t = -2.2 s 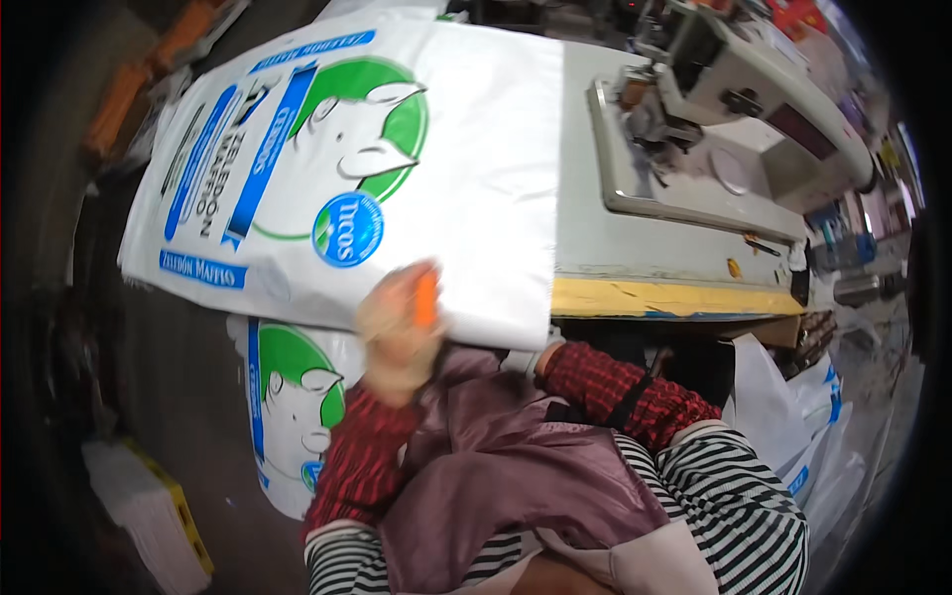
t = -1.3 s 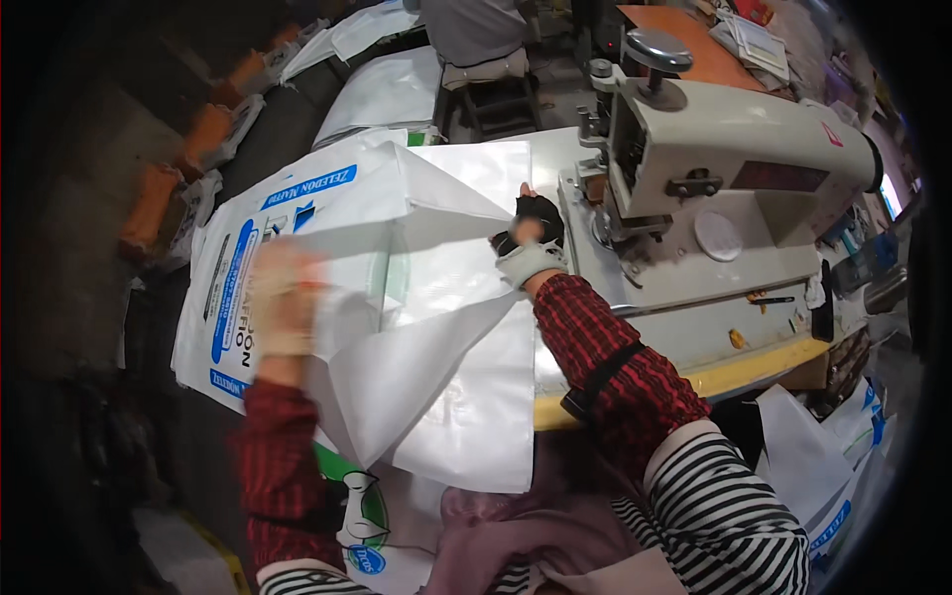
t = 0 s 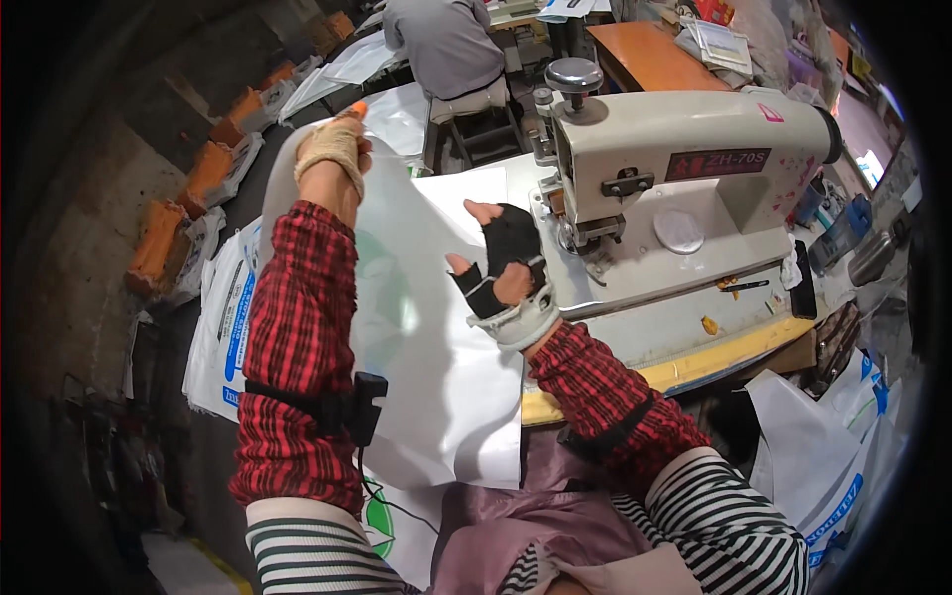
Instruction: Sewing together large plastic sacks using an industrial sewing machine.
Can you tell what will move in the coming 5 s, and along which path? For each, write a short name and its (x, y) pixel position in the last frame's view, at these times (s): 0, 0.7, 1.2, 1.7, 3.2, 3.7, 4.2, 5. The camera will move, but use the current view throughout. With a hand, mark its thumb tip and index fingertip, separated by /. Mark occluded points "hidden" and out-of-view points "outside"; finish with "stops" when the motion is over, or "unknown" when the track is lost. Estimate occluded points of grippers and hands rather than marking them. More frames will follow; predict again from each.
white plastic sack with pig logo: (379, 312) (372, 308) (467, 343) (514, 325) (526, 337) (528, 315) (525, 294) (426, 248)
left hand: (358, 115)/(360, 113) (277, 102)/(282, 95) (512, 210)/(503, 210) (545, 243)/(543, 226) (599, 540)/(592, 525) (575, 492)/(592, 460) (512, 444)/(508, 438) (507, 263)/(498, 255)
right hand: (462, 257)/(476, 205) (462, 244)/(471, 214) (581, 437)/(579, 414) (611, 455)/(607, 443) (581, 413)/(595, 375) (588, 412)/(582, 378) (601, 389)/(596, 374) (598, 304)/(588, 293)

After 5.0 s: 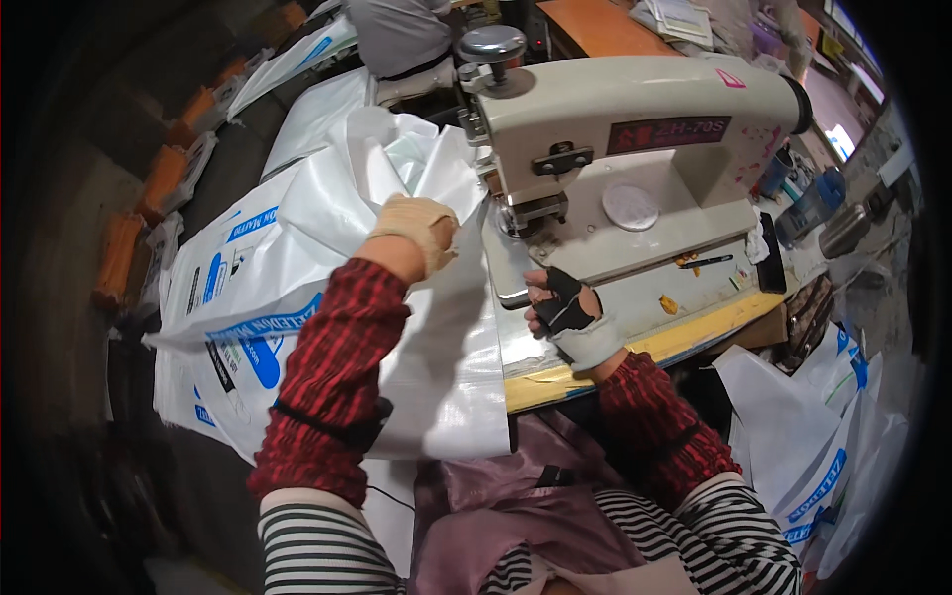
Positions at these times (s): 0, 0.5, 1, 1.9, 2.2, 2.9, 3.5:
white plastic sack with pig logo: (327, 253) (230, 375) (213, 406) (300, 538) (322, 516) (304, 501) (304, 501)
white plastic sack with pig logo: (424, 364) (424, 364) (424, 364) (424, 364) (424, 364) (330, 327) (343, 326)
left hand: (441, 253)/(431, 246) (298, 409)/(317, 420) (220, 491)/(221, 493) outside outside (446, 368)/(431, 368) (312, 336)/(319, 339)
right hand: (540, 291)/(529, 279) (420, 267)/(416, 220) outside (443, 412)/(452, 409) (431, 409)/(439, 405) (485, 468)/(480, 449) (492, 378)/(477, 355)

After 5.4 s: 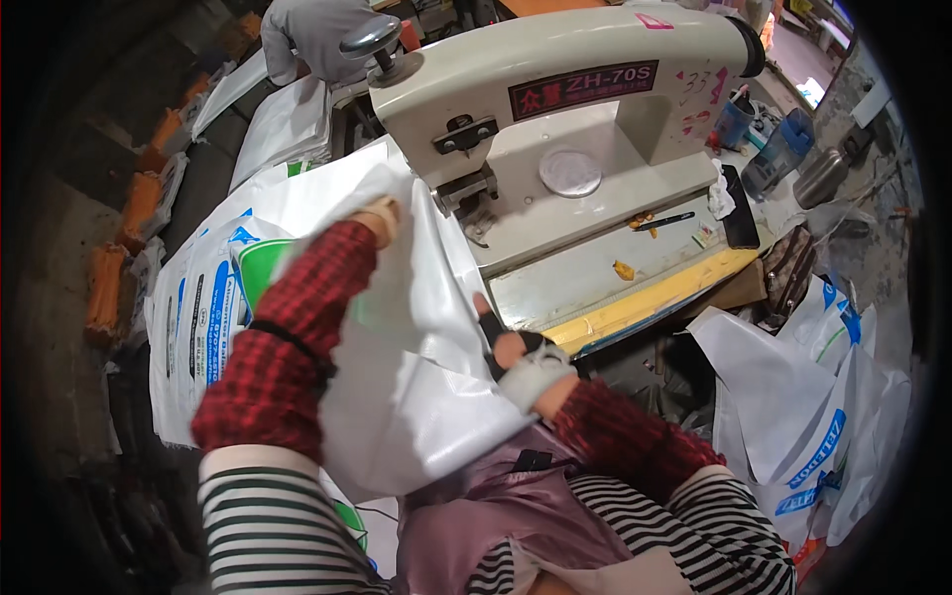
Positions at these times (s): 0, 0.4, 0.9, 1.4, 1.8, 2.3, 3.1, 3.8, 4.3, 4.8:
white plastic sack with pig logo: (372, 320) (334, 342) (316, 313) (337, 340) (317, 291) (320, 332) (297, 282) (179, 313) (156, 387) (207, 519)
left hand: (402, 215)/(392, 213) (405, 537)/(428, 514) (333, 525)/(322, 500) (528, 527)/(520, 516) (422, 447)/(410, 420) (500, 533)/(495, 525) (480, 365)/(470, 355) (209, 379)/(180, 351) (258, 441)/(273, 438) outside
right hand: (503, 389)/(511, 382) (468, 346)/(465, 293) (461, 294)/(452, 248) (479, 390)/(485, 379) (474, 377)/(477, 359) (479, 389)/(470, 345) (457, 299)/(446, 265) (303, 287)/(274, 225) outside (314, 56)/(295, 43)

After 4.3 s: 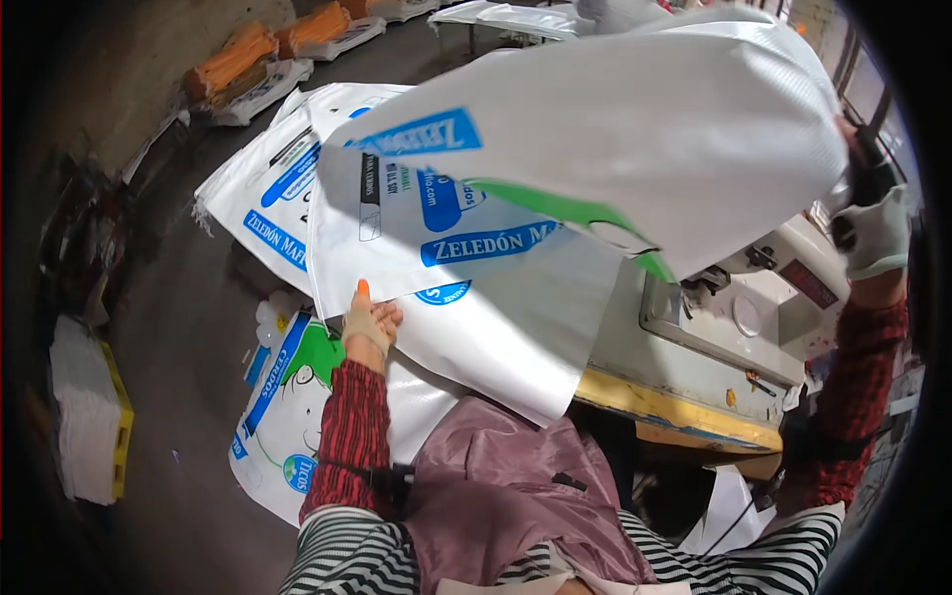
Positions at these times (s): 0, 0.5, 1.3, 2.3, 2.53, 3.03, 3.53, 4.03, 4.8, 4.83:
white plastic sack with pig logo: (550, 171) (275, 324) (285, 402) (504, 468) stops
white plastic sack with pig logo: (483, 327) (483, 327) (483, 327) (483, 327) (465, 224) (468, 215) (464, 217) (553, 276) (558, 264) (565, 266)
left hand: (365, 286)/(382, 298) (81, 357)/(98, 348) (283, 525)/(275, 518) (465, 366)/(457, 360) (580, 304)/(571, 282) (530, 256)/(526, 254) (574, 198)/(551, 185) (685, 153)/(674, 140) (573, 274)/(574, 268) (576, 292)/(588, 289)
right hand: (837, 159)/(839, 117) (736, 138)/(729, 115) (480, 384)/(485, 381) (487, 385)/(492, 377) (515, 444)/(516, 427) (592, 288)/(608, 279) (612, 270)/(621, 252) (615, 403)/(612, 390) (637, 382)/(647, 359) (649, 370)/(661, 341)

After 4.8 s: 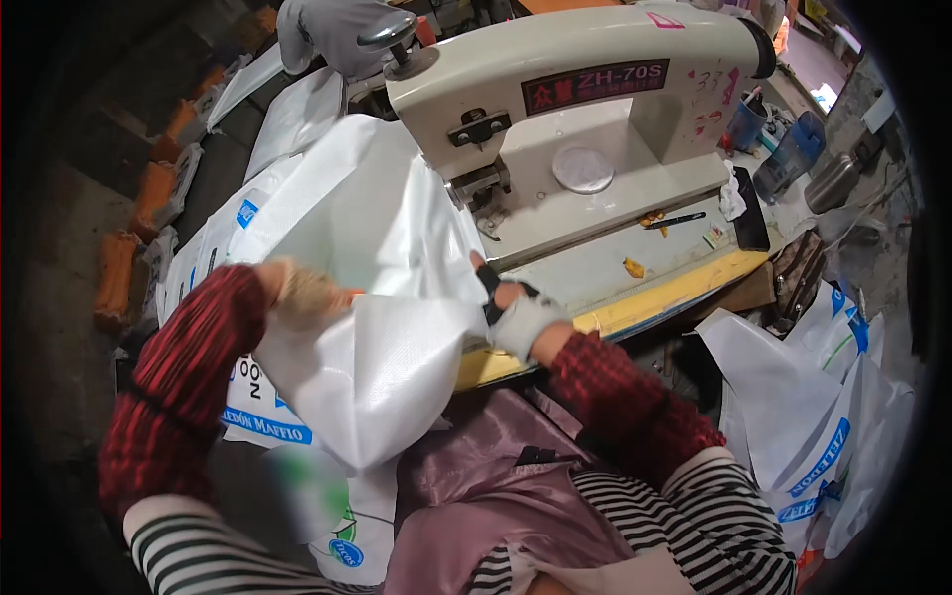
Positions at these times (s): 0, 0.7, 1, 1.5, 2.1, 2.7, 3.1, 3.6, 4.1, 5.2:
white plastic sack with pig logo: (357, 290) (322, 296) (362, 309) (359, 303) (364, 307) (357, 303) (344, 275) (328, 277) (280, 233) (220, 373)
left hand: (337, 334)/(354, 316) (242, 330)/(224, 300) (492, 525)/(496, 501) (494, 495)/(495, 473) (489, 515)/(477, 502) (514, 505)/(508, 491) (441, 404)/(432, 380) (510, 398)/(498, 385) (371, 229)/(368, 222) (216, 491)/(220, 492)
right hand: (492, 319)/(490, 278) (487, 342)/(490, 304) (470, 322)/(465, 275) (478, 298)/(488, 290) (480, 390)/(479, 377) (483, 337)/(488, 323) (501, 388)/(496, 345) (482, 311)/(481, 268) (479, 275)/(474, 257) outside

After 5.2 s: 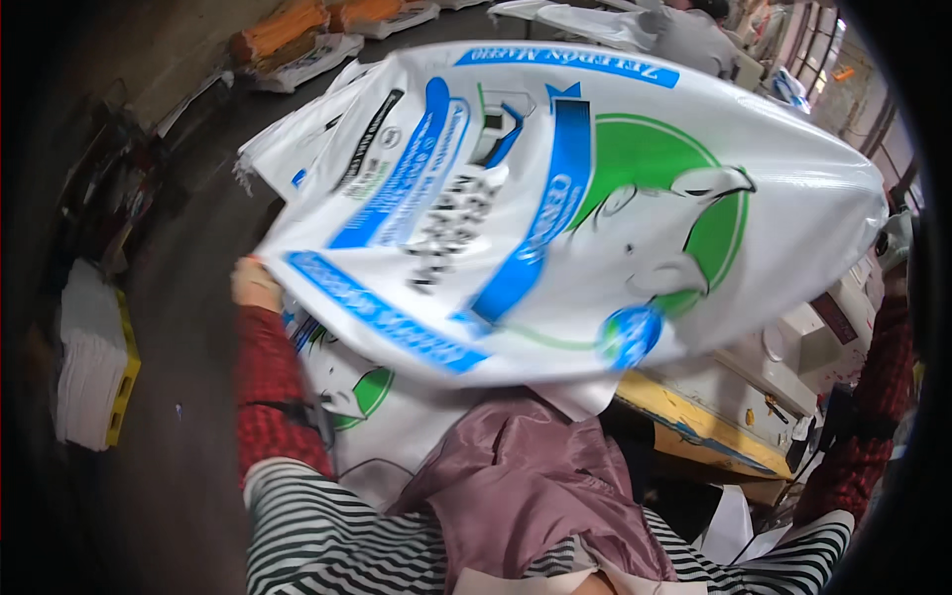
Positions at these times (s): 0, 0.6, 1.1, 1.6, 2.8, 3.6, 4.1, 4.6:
white plastic sack with pig logo: (558, 216) (251, 398) (330, 389) (348, 397) (587, 365) stops
white plastic sack with pig logo: (312, 141) (312, 141) (312, 141) (312, 141) (483, 219) (461, 203) (484, 215) (479, 213)
left hand: (238, 270)/(239, 274) (188, 487)/(200, 463) (271, 480)/(271, 480) (329, 530)/(329, 534) (617, 297)/(612, 281) (466, 102)/(462, 92) (618, 209)/(622, 168) (602, 213)/(599, 153)
right hand: (877, 179)/(867, 165) (505, 307)/(501, 294) (522, 378)/(528, 374) (511, 375)/(515, 374) (562, 443)/(557, 430) (628, 259)/(644, 247) (658, 229)/(658, 224) (685, 260)/(687, 234)

